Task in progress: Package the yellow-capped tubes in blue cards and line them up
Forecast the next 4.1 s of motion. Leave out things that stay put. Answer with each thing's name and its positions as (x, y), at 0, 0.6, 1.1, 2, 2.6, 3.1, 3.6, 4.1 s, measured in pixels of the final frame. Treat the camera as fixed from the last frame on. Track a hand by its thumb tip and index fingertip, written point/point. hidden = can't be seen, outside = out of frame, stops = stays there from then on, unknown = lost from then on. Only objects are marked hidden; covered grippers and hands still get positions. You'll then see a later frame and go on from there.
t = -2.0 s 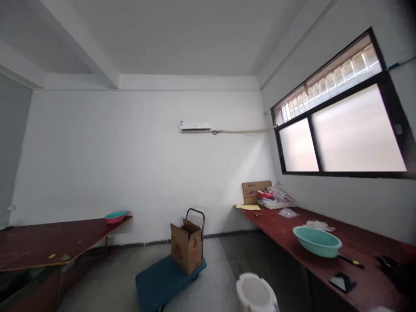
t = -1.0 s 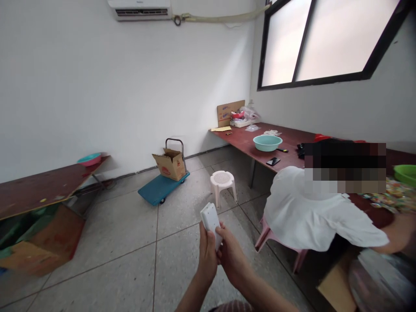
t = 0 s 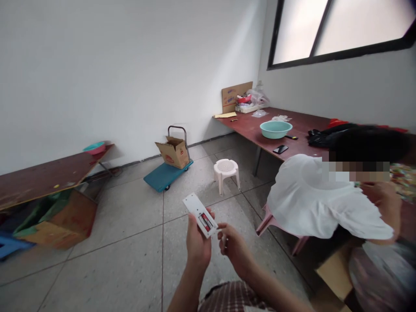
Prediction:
white remote control: (200, 215) (207, 216) (209, 216) (207, 219) (213, 220) stops
white battery cover: hidden hidden hidden (233, 220) (221, 229) stops
left hand: (193, 214)/(203, 211) (206, 219)/(211, 211) (213, 221)/(211, 211) (203, 213)/(209, 209) (203, 216)/(214, 213) (205, 215)/(219, 216) stops
right hand: (221, 232)/(216, 230) (217, 229)/(215, 235) (220, 229)/(219, 236) (235, 224)/(235, 216) (225, 231)/(226, 230) (224, 233)/(227, 230) (222, 239)/(222, 223) (223, 233)/(226, 241)

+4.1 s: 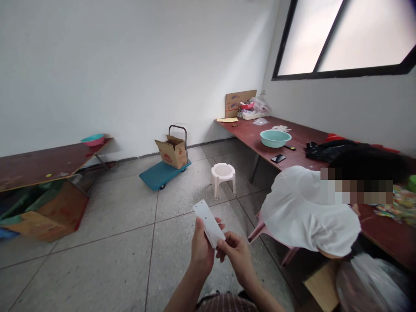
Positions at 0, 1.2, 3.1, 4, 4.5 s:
left hand: (199, 217)/(215, 220) (196, 214)/(217, 220) (200, 222)/(204, 222) (202, 219)/(203, 220) (204, 218)/(207, 217)
right hand: (216, 239)/(219, 247) (215, 241)/(214, 244) (211, 239)/(219, 252) (213, 241)/(213, 224) (221, 242)/(215, 234)

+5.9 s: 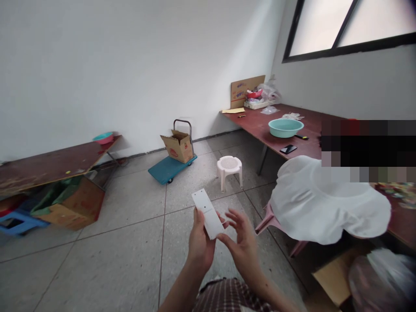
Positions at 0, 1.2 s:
white remote control: (207, 214) (220, 212)
left hand: (200, 210)/(213, 211) (205, 202)/(227, 199)

